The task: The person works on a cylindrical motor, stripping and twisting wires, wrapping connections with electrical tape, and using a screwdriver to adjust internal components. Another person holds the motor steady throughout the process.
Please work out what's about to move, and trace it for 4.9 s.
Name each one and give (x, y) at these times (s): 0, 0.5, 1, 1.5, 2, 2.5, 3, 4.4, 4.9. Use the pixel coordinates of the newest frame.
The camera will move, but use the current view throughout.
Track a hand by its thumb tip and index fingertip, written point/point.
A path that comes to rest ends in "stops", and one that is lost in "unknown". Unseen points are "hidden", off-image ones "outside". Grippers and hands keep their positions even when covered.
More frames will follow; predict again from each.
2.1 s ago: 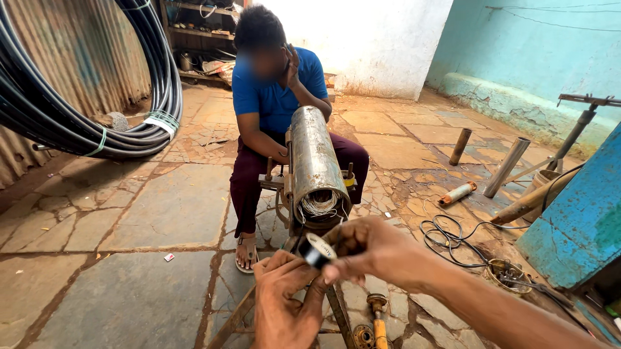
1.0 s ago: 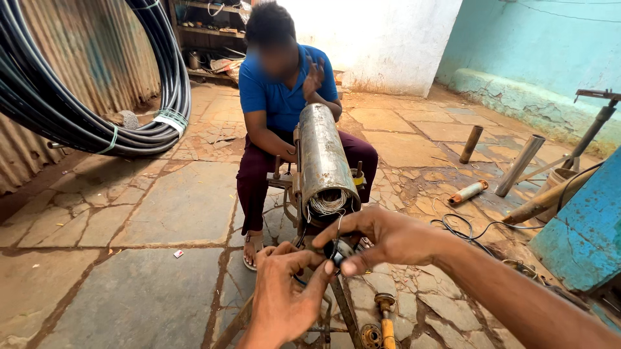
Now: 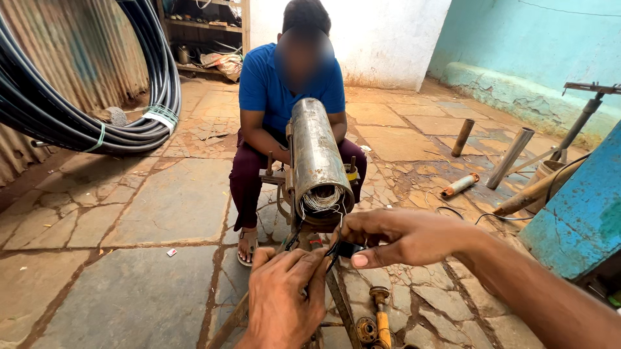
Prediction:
black electrical tape roll: (347, 249) (341, 242) (329, 239) (345, 248) (333, 234) (324, 230) (342, 252) (337, 251) (325, 210)
black cable with three taped wire leads: (328, 253) (328, 255) (325, 256) (331, 256) (325, 249) (328, 248) (325, 240) stops
left hand: (321, 266)/(322, 253) (330, 260)/(331, 249) (330, 261)/(333, 251) (332, 250)/(332, 248) (331, 255)/(330, 252) (324, 248)/(325, 243) (322, 250)/(324, 239) (317, 244)/(321, 234) (323, 242)/(326, 233)
right hand: (358, 267)/(342, 248) (341, 254)/(321, 234) (337, 255)/(326, 239) (354, 263)/(332, 241) (325, 239)/(321, 216) (337, 246)/(321, 211) (343, 239)/(334, 232) (342, 244)/(333, 228) (337, 231)/(332, 211)

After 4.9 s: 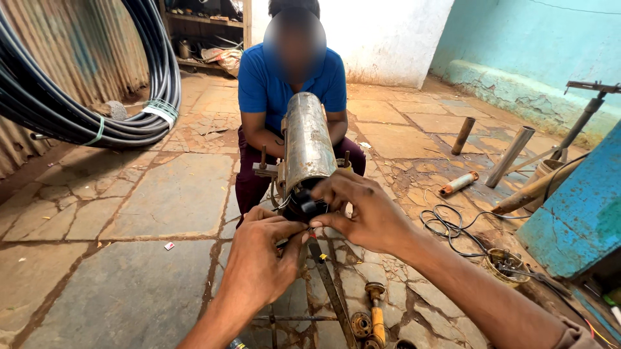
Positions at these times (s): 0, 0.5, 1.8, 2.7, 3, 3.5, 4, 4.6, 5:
black electrical tape roll: (309, 204) (303, 207) (309, 213) (327, 241) (345, 224) (458, 176) (338, 296) (311, 307) (311, 306)
black cable with three taped wire leads: (309, 230) (307, 228) (310, 232) (303, 234) (317, 239) (331, 264) (310, 279) stops
left hand: (306, 235)/(309, 226) (307, 236)/(310, 229) (303, 235)/(308, 225) (307, 239)/(311, 230) (323, 242)/(328, 227) (341, 266)/(344, 252) (269, 297)/(270, 295) (303, 309)/(300, 298) (302, 314)/(301, 304)
right hand: (321, 224)/(316, 204) (318, 222)/(305, 195) (322, 230)/(312, 196) (335, 235)/(319, 222) (334, 232)/(336, 205) (463, 166)/(453, 169) (335, 300)/(337, 289) (312, 318)/(310, 312) (311, 320)/(309, 306)

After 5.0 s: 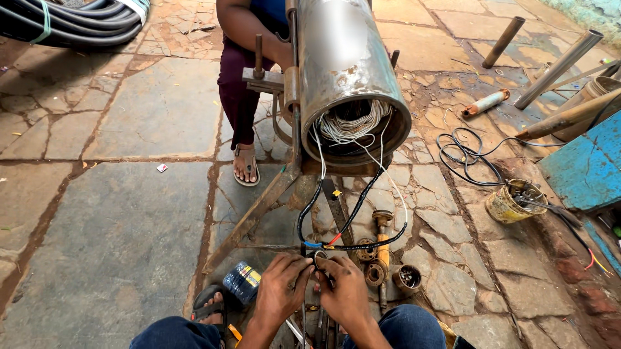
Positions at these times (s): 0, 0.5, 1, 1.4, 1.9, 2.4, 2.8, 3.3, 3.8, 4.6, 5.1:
black electrical tape roll: (320, 261) (318, 265) (314, 270) (316, 274) (351, 256) (342, 269) (332, 283) (315, 307) (321, 260) (311, 293) (315, 260)
black cable with three taped wire leads: (326, 245) (326, 245) (326, 245) (326, 245) (326, 245) (346, 264) (330, 273) (324, 273) (349, 271) (342, 282) (340, 271)
left hand: (310, 270)/(309, 259) (306, 276)/(305, 264) (300, 280)/(299, 268) (303, 281)/(300, 272) (295, 267)/(293, 244) (320, 304)/(309, 262) (308, 288)/(305, 252) (299, 295)/(302, 273) (319, 300)/(320, 287) (309, 302)/(314, 295) (320, 301)/(320, 291)
right hand: (319, 275)/(317, 259) (319, 282)/(315, 266) (319, 286)/(314, 269) (317, 289)/(311, 272) (359, 269)/(355, 260) (351, 272)/(353, 259) (333, 292)/(336, 277) (312, 325)/(318, 316) (306, 287)/(306, 228) (323, 313)/(334, 296) (302, 280)/(305, 233)

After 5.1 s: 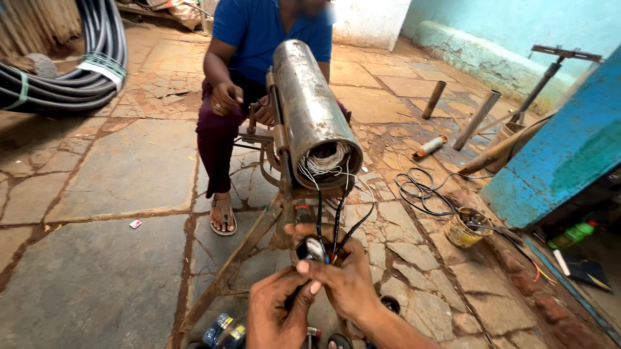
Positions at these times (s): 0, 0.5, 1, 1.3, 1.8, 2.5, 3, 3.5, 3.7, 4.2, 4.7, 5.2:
black electrical tape roll: (311, 252) (341, 286) (308, 284) (317, 287) (319, 275) (302, 250) (338, 273) (323, 251) (336, 263) (320, 247) (309, 271) (338, 273)
black cable with three taped wire leads: (331, 256) (328, 263) (327, 260) (331, 259) (332, 250) (318, 250) (327, 254) (335, 241) (331, 246) (335, 239) (326, 243) (332, 248)
left hand: (318, 284)/(317, 277) (315, 283)/(315, 271) (335, 296)/(323, 277) (340, 292)/(324, 272) (333, 284)/(320, 269) (304, 262)/(307, 284) (311, 270)/(311, 265) (322, 275)/(320, 270) (311, 274)/(314, 265) (315, 276)/(314, 271) (301, 275)/(307, 268) (310, 275)/(313, 262)
right hand: (304, 265)/(301, 235) (344, 313)/(338, 282) (318, 283)/(304, 233) (316, 236)/(308, 211) (347, 221)/(323, 203) (324, 233)/(319, 216) (343, 294)/(330, 265) (315, 257)/(305, 239) (334, 284)/(326, 255) (318, 251)/(312, 233) (314, 281)/(310, 257) (339, 300)/(329, 264)

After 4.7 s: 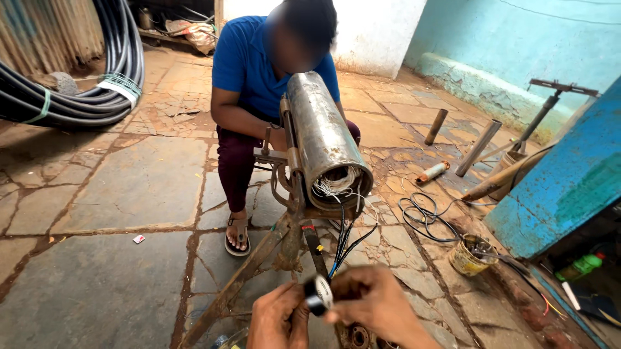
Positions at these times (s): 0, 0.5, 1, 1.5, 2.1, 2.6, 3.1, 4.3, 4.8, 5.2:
black electrical tape roll: (319, 295) (348, 299) (340, 290) (339, 287) (340, 285) (341, 283) (358, 275) (342, 259) (336, 251) (364, 254)
black cable with three taped wire leads: (336, 267) (342, 272) (347, 283) (348, 274) (348, 264) (343, 257) (338, 262) (349, 253) (348, 248) (346, 246)
left hand: (311, 299)/(318, 291) (321, 299)/(324, 286) (327, 306)/(332, 295) (335, 304)/(332, 298) (337, 295)/(335, 288) (322, 292)/(329, 284) (326, 282)/(328, 268) (336, 274)/(336, 264) (345, 266)/(341, 265) (335, 264)/(334, 257)
right hand: (324, 306)/(320, 281) (350, 326)/(339, 288) (342, 309)/(332, 286) (317, 281)/(312, 259) (316, 263)/(312, 249) (345, 303)/(343, 283) (371, 298)/(358, 279) (350, 272)/(334, 255) (321, 237)/(316, 220) (368, 274)/(351, 255)

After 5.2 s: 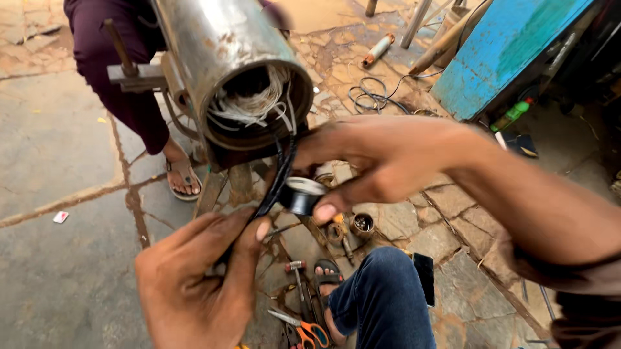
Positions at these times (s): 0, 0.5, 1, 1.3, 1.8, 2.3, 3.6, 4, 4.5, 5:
black electrical tape roll: (302, 196) (234, 197) (250, 198) (299, 208) (296, 214) (294, 195) (267, 197) (267, 206) (244, 193) (250, 183)
black cable with three taped wire leads: (273, 192) (266, 191) (271, 164) (275, 171) (264, 186) (278, 192) (245, 186) (239, 190) (260, 200) (268, 200)
left hand: (261, 225)/(258, 214) (271, 221)/(272, 219) (275, 215)/(277, 201) (277, 236)/(264, 206) (264, 227)/(257, 197) (284, 232)/(273, 204) (240, 198)/(234, 185) (247, 209)/(259, 199) (270, 207)/(278, 237) (274, 205)/(289, 228)
right hand: (312, 226)/(284, 201) (210, 172)/(216, 155) (274, 139)/(251, 143) (249, 131)/(238, 135) (273, 96)/(258, 128) (300, 129)/(225, 108) (305, 150)/(256, 153) (281, 193)/(243, 167) (287, 223)/(219, 179) (289, 197)/(207, 170)

